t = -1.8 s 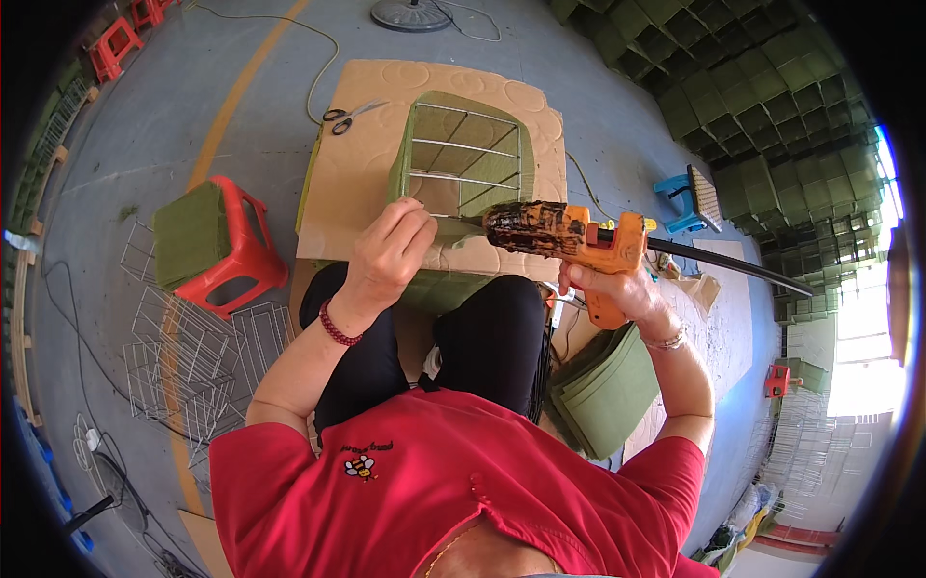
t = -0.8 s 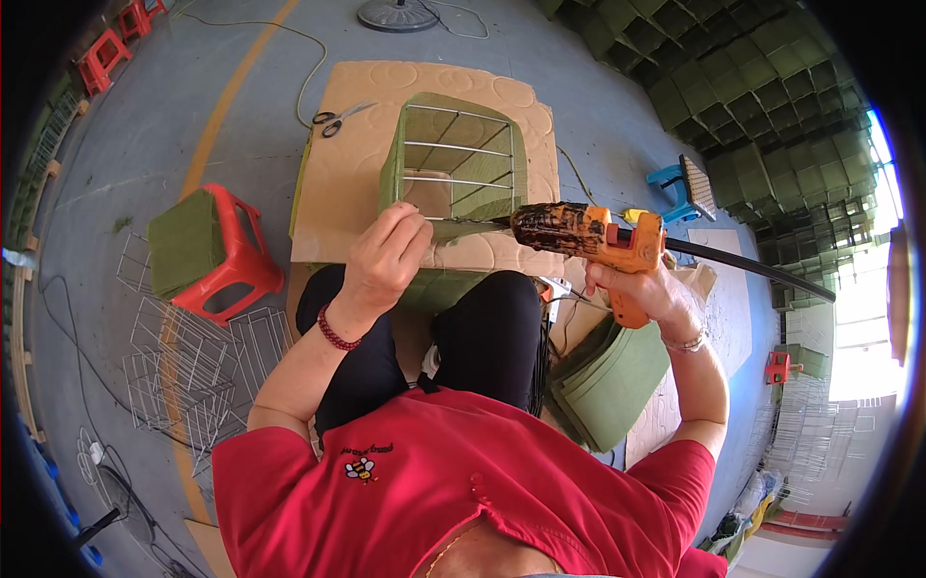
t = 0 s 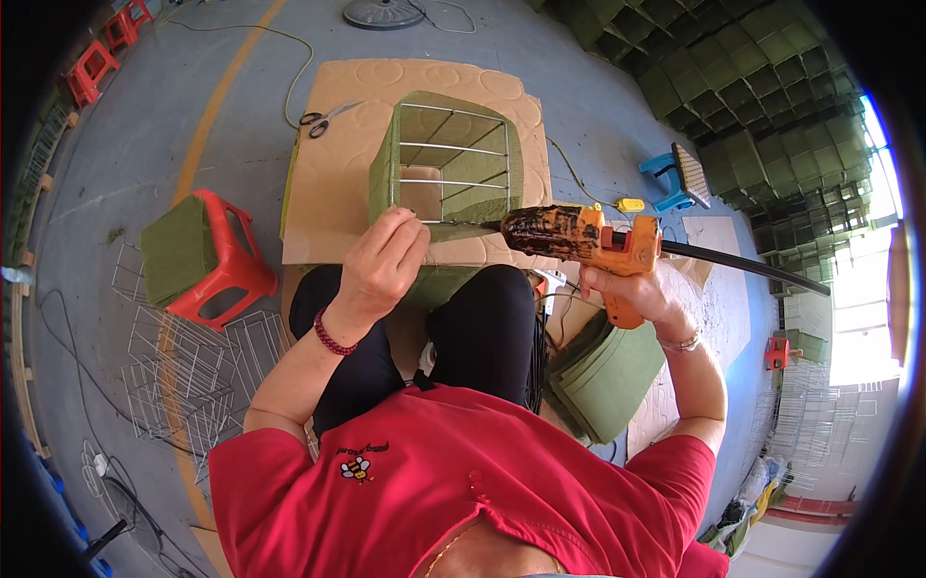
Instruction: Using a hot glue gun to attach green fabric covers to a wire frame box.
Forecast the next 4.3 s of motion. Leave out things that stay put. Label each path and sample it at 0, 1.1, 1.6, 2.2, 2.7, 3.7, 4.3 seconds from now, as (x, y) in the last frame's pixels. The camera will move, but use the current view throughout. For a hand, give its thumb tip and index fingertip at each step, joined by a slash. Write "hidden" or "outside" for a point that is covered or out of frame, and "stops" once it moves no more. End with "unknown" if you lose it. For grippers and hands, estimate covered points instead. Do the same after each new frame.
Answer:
orange hot glue gun: (593, 240) (617, 250) (618, 235) (617, 238) (615, 229) (607, 210) (602, 195)
wire frame box with green fabric cover: (447, 165) (460, 173) (457, 171) (454, 172) (452, 174) (439, 182) (438, 182)
right hand: (585, 277)/(581, 262) (611, 285)/(617, 271) (605, 266)/(608, 249) (606, 271)/(610, 257) (602, 259)/(605, 247) (594, 240)/(600, 236) (590, 227)/(598, 227)

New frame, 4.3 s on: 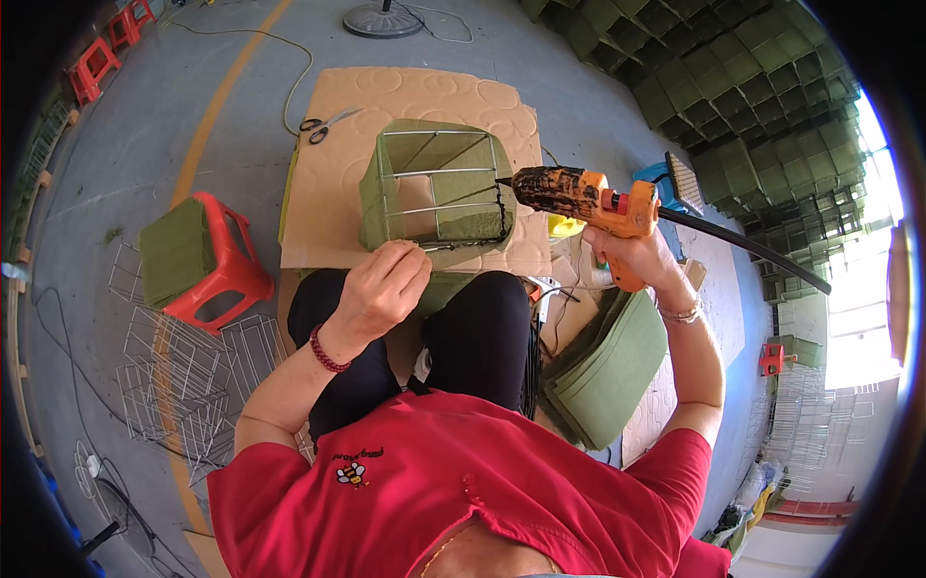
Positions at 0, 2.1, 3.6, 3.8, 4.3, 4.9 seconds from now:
orange hot glue gun: (596, 202) (597, 216) (599, 215) (605, 199) (554, 186) (528, 190)
wire frame box with green fabric cover: (437, 189) (435, 189) (433, 186) (433, 181) (437, 158) (428, 160)
left hand: (415, 270)/(421, 262) (409, 275)/(417, 258) (407, 270)/(414, 257) (407, 265)/(413, 251) (398, 204)/(411, 203) (371, 231)/(387, 214)
right hand: (584, 233)/(592, 234) (587, 249)/(591, 240) (589, 246)/(595, 236) (595, 228)/(594, 225) (571, 181)/(542, 183) (528, 185)/(516, 185)

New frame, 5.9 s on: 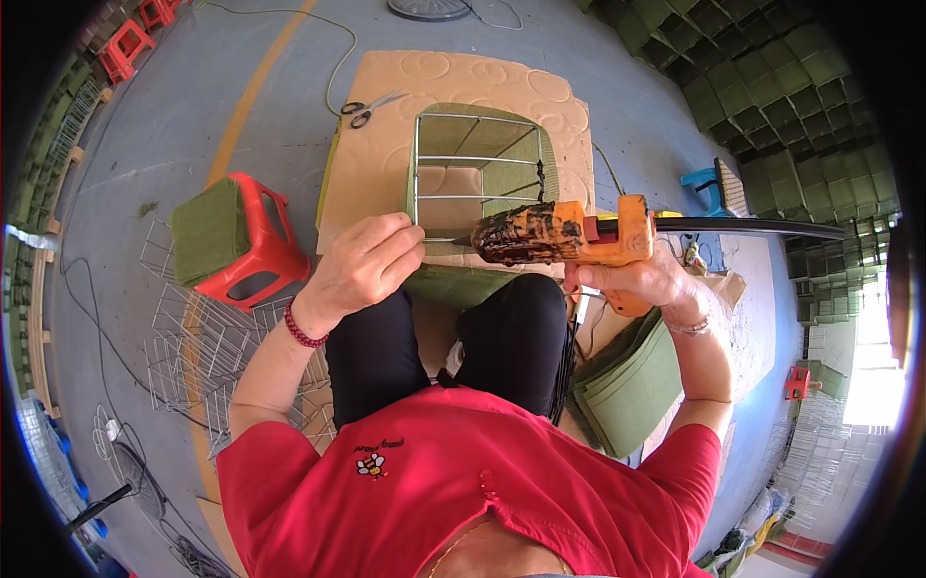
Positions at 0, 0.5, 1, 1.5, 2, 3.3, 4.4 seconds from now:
orange hot glue gun: (576, 236) (573, 232) (570, 233) (580, 237) (569, 238) (541, 239) (536, 242)
wire frame box with green fabric cover: (480, 176) (481, 175) (479, 177) (478, 178) (477, 180) (482, 194) (477, 200)
right hand: (577, 278)/(569, 244) (569, 273)/(561, 242) (568, 272)/(561, 244) (578, 277)/(574, 255) (567, 277)/(566, 253) (537, 279)/(543, 259) (537, 285)/(541, 267)

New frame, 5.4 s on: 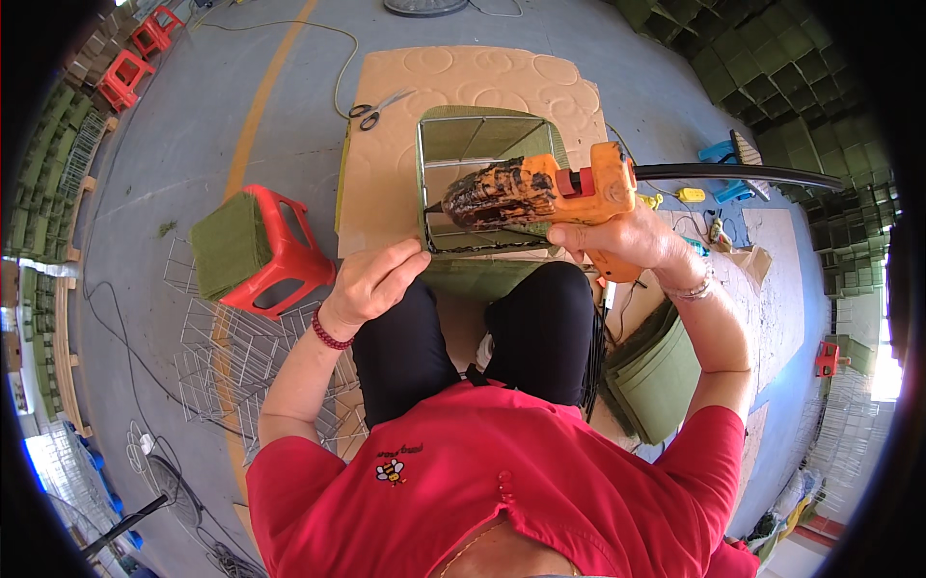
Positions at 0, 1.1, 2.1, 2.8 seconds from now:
orange hot glue gun: (553, 195) (555, 170) (596, 170) (588, 193)
wire frame box with green fabric cover: (491, 181) (490, 181) (492, 170) (496, 150)
left hand: (411, 264)/(422, 254) (414, 254)/(423, 254) (411, 245)/(422, 240) (414, 191)/(424, 183)
right hand: (547, 236)/(565, 231) (549, 212)/(552, 197) (594, 211)/(589, 197) (603, 178)/(577, 185)

